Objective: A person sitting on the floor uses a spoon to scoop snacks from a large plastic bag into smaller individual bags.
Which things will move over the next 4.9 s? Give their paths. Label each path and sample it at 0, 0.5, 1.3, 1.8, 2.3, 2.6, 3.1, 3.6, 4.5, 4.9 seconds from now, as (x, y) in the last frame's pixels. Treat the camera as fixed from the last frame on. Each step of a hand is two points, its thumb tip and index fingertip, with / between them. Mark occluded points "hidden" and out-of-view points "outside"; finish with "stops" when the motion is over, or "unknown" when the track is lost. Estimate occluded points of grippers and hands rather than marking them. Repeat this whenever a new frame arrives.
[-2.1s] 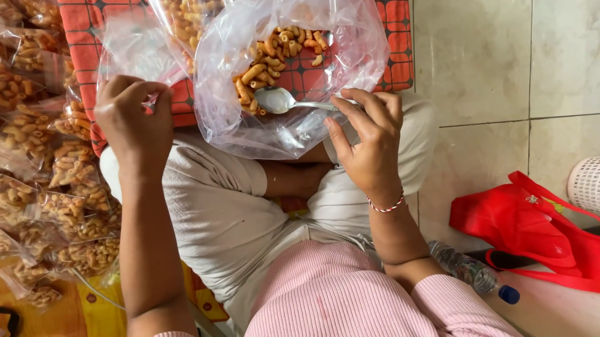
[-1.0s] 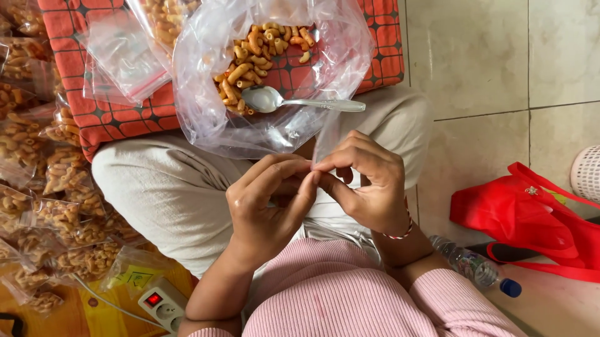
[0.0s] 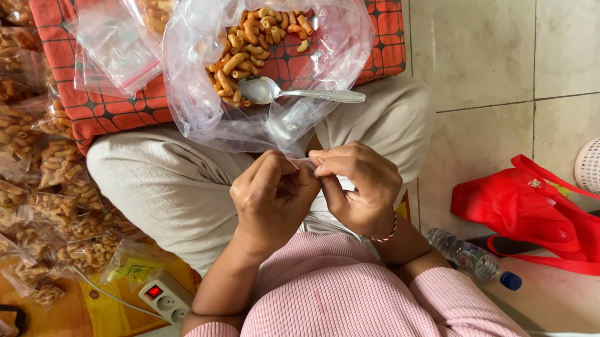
metal spoon: (295, 93) (295, 93) (295, 93) (295, 93) (295, 93) (295, 93) (284, 100) (278, 92) (330, 81) (378, 75)
small clear zip bag: (296, 150) (297, 146) (293, 145) (297, 172) (295, 176) (292, 185) (247, 186) (245, 188) (273, 154) (279, 128)
left hand: (295, 161)/(294, 179) (310, 167)/(304, 170) (298, 177)/(292, 184) (313, 186)/(295, 132) (301, 189)/(297, 149) (306, 193)/(290, 161) (273, 188)/(239, 152) (273, 189)/(241, 153) (301, 154)/(272, 108) (294, 108)/(266, 72)
right hand: (312, 157)/(315, 170) (315, 163)/(329, 144) (301, 152)/(302, 144) (318, 174)/(308, 172) (304, 186)/(303, 170) (307, 181)/(311, 168) (306, 124)/(311, 100) (301, 108)/(300, 94) (365, 94)/(370, 82) (435, 82)/(434, 68)

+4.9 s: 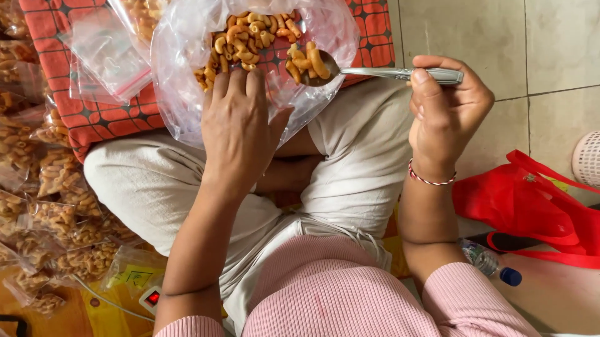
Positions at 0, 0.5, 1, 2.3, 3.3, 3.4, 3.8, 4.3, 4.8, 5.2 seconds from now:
metal spoon: (366, 71) (326, 95) (375, 84) (305, 101) (299, 151) (334, 109) (283, 64) (301, 87) (330, 78) (375, 69)
small clear zip bag: (269, 127) (275, 102) (236, 102) (211, 155) (239, 144) (229, 134) (214, 142) (212, 143) (263, 103) (277, 87)
left hand: (286, 107)/(257, 73) (303, 102)/(270, 66) (263, 102)/(229, 70) (240, 157)/(199, 126) (266, 135)/(224, 97) (253, 134)/(215, 103) (239, 145)/(198, 114) (240, 146)/(197, 113) (288, 106)/(259, 64) (284, 101)/(262, 61)
right hand: (422, 75)/(421, 62) (353, 97)/(354, 84) (446, 121)/(457, 111) (344, 98)/(342, 88) (361, 191)/(358, 188) (401, 136)/(411, 142) (305, 80)/(300, 69) (332, 94)/(333, 84) (368, 79)/(367, 69) (434, 71)/(433, 59)

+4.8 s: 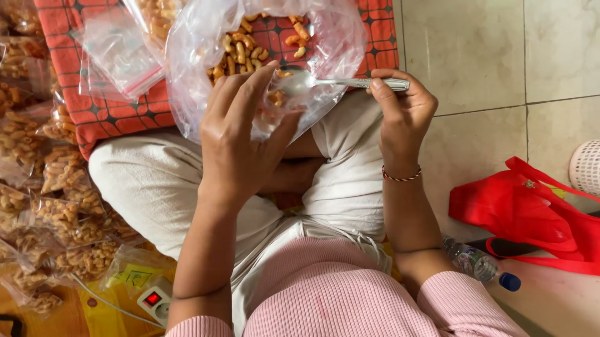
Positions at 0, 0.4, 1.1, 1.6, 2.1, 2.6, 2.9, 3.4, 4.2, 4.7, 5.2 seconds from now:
metal spoon: (337, 81) (383, 74) (337, 79) (311, 89) (338, 81) (393, 61) (373, 62) (344, 112) (311, 88) (351, 80) (365, 105)
small clear zip bag: (274, 103) (286, 89) (227, 108) (214, 109) (247, 101) (288, 98) (293, 99) (282, 99) (212, 106) (247, 101) (289, 102)
left hand: (297, 107)/(273, 64) (292, 102)/(273, 63) (255, 110)/(219, 75) (258, 119)/(201, 73) (278, 117)/(232, 71) (309, 109)/(284, 66) (315, 112)/(289, 56) (299, 97)/(279, 51) (238, 108)/(196, 76) (268, 110)/(232, 69) (310, 109)/(282, 66)
right hand: (375, 84)/(374, 74) (440, 78)/(440, 66) (365, 98)/(369, 87) (340, 95)/(341, 88) (379, 80)/(379, 70) (463, 45)/(456, 34) (417, 42)/(412, 33) (380, 124)/(373, 128) (337, 94)/(337, 89) (398, 84)/(398, 73) (413, 117)/(419, 105)

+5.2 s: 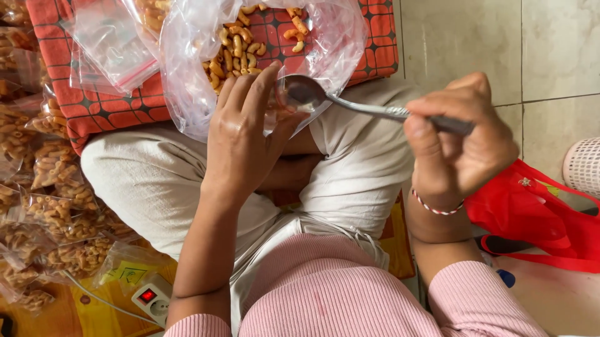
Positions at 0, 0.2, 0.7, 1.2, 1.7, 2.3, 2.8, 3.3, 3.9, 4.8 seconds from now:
metal spoon: (361, 108) (333, 127) (337, 78) (301, 82) (317, 84) (365, 111) (366, 101) (304, 98) (298, 99) (356, 108)
small clear zip bag: (283, 103) (277, 106) (207, 122) (194, 128) (213, 122) (284, 107) (219, 116) (193, 137) (203, 132) (281, 130)
left hand: (305, 110)/(276, 66) (304, 114)/(274, 63) (228, 118)/(195, 87) (218, 123)/(179, 96) (240, 124)/(198, 88) (303, 117)/(275, 71) (236, 117)/(207, 86) (216, 133)/(180, 109) (228, 131)/(191, 104) (302, 142)/(271, 98)
right hand: (409, 120)/(415, 108) (374, 144)/(374, 153) (372, 93)/(376, 82) (329, 94)/(332, 86) (359, 85)/(360, 76) (414, 126)/(420, 115) (422, 126)/(428, 117) (336, 110)/(338, 101) (330, 107)/(331, 100) (395, 99)/(392, 90)

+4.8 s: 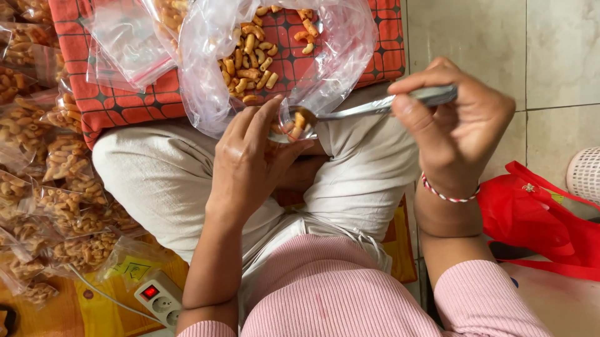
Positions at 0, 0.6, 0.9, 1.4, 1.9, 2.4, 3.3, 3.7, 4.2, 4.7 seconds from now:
metal spoon: (361, 110) (373, 140) (335, 76) (307, 93) (373, 78) (342, 128) (304, 83) (308, 91) (374, 79) (335, 153)
small clear zip bag: (286, 131) (268, 136) (217, 130) (211, 128) (259, 132) (276, 125) (212, 121) (218, 120) (261, 125) (272, 128)
left hand: (306, 143)/(278, 99) (294, 143)/(262, 96) (252, 135)/(200, 93) (245, 132)/(193, 91) (282, 141)/(246, 93) (302, 131)/(269, 83) (248, 121)/(195, 82) (251, 121)/(199, 82) (287, 131)/(249, 82) (302, 131)/(268, 81)
right hand: (398, 103)/(396, 94) (459, 148)/(463, 153) (362, 85)/(365, 78) (334, 98)/(333, 93) (443, 73)/(448, 59) (394, 135)/(395, 143) (329, 94)/(332, 85) (339, 97)/(340, 89) (438, 85)/(444, 71) (386, 186)/(380, 185)

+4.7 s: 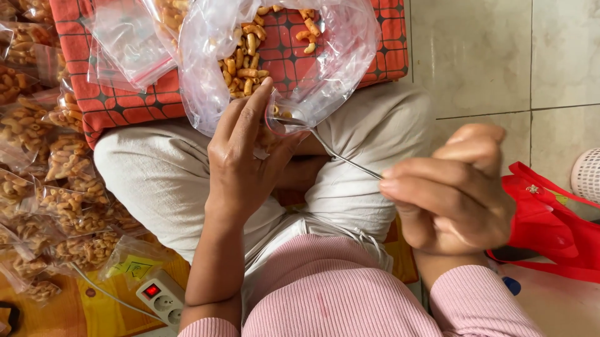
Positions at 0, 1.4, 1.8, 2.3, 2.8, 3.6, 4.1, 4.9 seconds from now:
metal spoon: (337, 156) (328, 88) (306, 100) (373, 83) (352, 137) (299, 84) stops
small clear zip bag: (274, 129) (228, 120) (229, 120) (259, 125) (279, 141) (298, 138) (294, 144) (303, 152)
left hand: (304, 133)/(270, 82) (263, 128)/(208, 84) (263, 127)/(208, 83) (286, 133)/(244, 86) (292, 157)/(281, 91) (322, 157)/(292, 110) (302, 148)/(302, 125) (295, 143)/(294, 137)
right hand: (389, 190)/(382, 189) (369, 85)/(370, 77) (336, 100)/(336, 92) (439, 80)/(442, 67) (407, 152)/(418, 155) (323, 135)/(326, 123) (321, 132)/(316, 122) (322, 135)/(321, 135)

